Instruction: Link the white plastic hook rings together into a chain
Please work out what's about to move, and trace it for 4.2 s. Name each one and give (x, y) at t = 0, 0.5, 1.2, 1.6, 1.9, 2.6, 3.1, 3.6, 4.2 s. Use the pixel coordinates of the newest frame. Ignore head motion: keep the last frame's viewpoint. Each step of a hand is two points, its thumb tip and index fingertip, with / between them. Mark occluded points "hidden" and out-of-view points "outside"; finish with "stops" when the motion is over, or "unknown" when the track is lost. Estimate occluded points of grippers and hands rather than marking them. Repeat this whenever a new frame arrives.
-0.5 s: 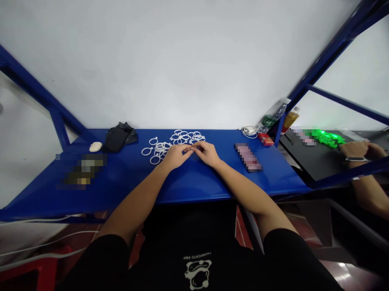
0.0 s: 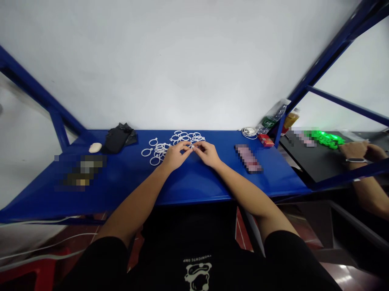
white plastic hook ring: (191, 147) (192, 147) (173, 148) hidden hidden hidden hidden hidden hidden
white plastic hook ring: hidden hidden (194, 150) (194, 147) (191, 148) (194, 150) (176, 143) hidden hidden
left hand: (191, 149)/(191, 143) (190, 147)/(191, 148) (173, 148)/(171, 148) (190, 150)/(190, 149) (188, 147)/(190, 149) (190, 147)/(191, 150) (181, 140)/(182, 139) (185, 146)/(185, 145) (191, 152)/(192, 155)

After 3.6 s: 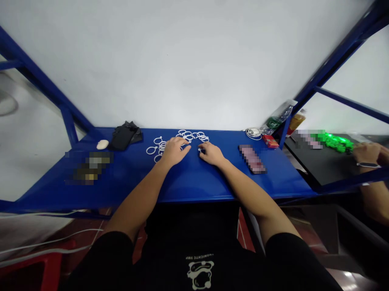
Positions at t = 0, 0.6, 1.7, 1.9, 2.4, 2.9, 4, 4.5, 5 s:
white plastic hook ring: hidden hidden (205, 140) (203, 144) (203, 147) (197, 151) (186, 148) hidden hidden
white plastic hook ring: hidden hidden hidden hidden (203, 141) (203, 141) (202, 141) (203, 145) (197, 150)
left hand: (189, 145)/(189, 144) (195, 151)/(195, 154) (189, 146)/(189, 142) (202, 161)/(203, 149) (193, 153)/(188, 156) (196, 151)/(196, 153) (186, 144)/(186, 148) (182, 143)/(179, 145) (196, 154)/(196, 153)
right hand: (200, 152)/(197, 147) (197, 150)/(193, 149) (209, 144)/(204, 140) (207, 146)/(203, 145) (203, 150)/(199, 145) (198, 151)/(195, 150) (201, 145)/(198, 144) (204, 149)/(199, 144) (198, 150)/(197, 151)

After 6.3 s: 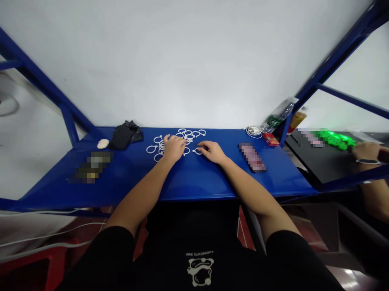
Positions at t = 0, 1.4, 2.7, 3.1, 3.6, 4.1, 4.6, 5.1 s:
white plastic hook ring: (202, 132) (202, 132) (206, 140) (203, 144) (197, 149) (197, 151) (203, 148) hidden
left hand: (185, 143)/(188, 144) (190, 141)/(192, 143) (195, 153)/(196, 152) (196, 154)/(197, 153) (195, 151)/(194, 155) (196, 150)/(194, 155) (191, 146)/(194, 141) (188, 143)/(193, 138)
right hand: (198, 149)/(197, 146) (201, 140)/(199, 139) (204, 145)/(204, 133) (208, 148)/(206, 147) (196, 151)/(195, 150) (196, 150)/(197, 152) (202, 142)/(202, 143) (199, 145)/(199, 143)

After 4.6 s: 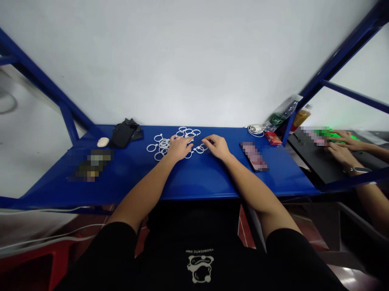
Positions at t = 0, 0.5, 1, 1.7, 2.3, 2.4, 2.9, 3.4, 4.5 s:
white plastic hook ring: hidden (190, 139) (197, 144) (196, 144) (204, 146) (204, 146) hidden hidden hidden
right hand: (203, 140)/(203, 142) (200, 144)/(200, 141) (199, 145)/(196, 145) (198, 144)/(194, 144) (204, 140)/(201, 139) (202, 141)/(201, 138) (200, 146)/(199, 143) (198, 146)/(198, 141) (199, 145)/(197, 144)

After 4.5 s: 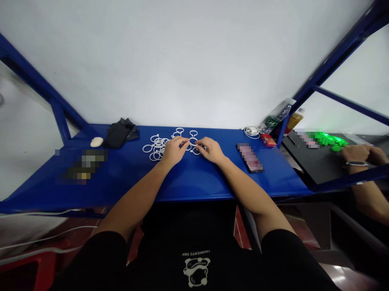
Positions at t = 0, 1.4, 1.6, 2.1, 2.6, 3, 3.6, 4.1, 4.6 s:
white plastic hook ring: (193, 133) (193, 133) (199, 137) (192, 143) (192, 144) (193, 145) (187, 146) (187, 146) hidden
white plastic hook ring: hidden (177, 134) (177, 134) (177, 134) (177, 134) (177, 134) (177, 134) (182, 131) (196, 140)
left hand: (188, 141)/(190, 141) (193, 150)/(194, 149) (192, 148)/(193, 146) (192, 145)/(193, 145) (191, 145)/(192, 145) (192, 146)/(192, 148) (178, 132)/(172, 136) (182, 128)/(181, 128) (197, 142)/(197, 141)
right hand: (196, 146)/(194, 145) (198, 137)/(190, 135) (198, 137)/(195, 136) (192, 144)/(191, 143) (192, 145)/(191, 144) (192, 145)/(192, 146) (199, 144)/(196, 142) stops

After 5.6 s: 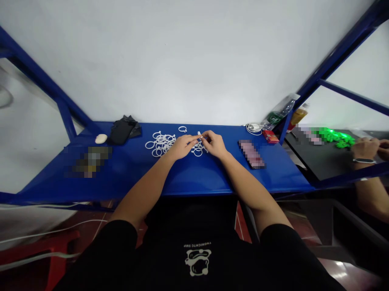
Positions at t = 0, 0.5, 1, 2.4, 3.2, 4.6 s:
white plastic hook ring: hidden (188, 143) (195, 134) (198, 139) (196, 140) hidden
white plastic hook ring: (182, 129) (182, 129) (182, 129) (182, 129) (183, 131) (196, 138)
left hand: (197, 142)/(202, 137) (181, 142)/(185, 138) (190, 138)/(192, 136) (194, 138)/(196, 138) (185, 135)/(188, 133) (196, 139)/(194, 139)
right hand: (202, 139)/(200, 137) (201, 141)/(199, 141) (198, 141)/(196, 134) (197, 141)/(201, 145) (197, 144)/(197, 143) (197, 137)/(198, 140)

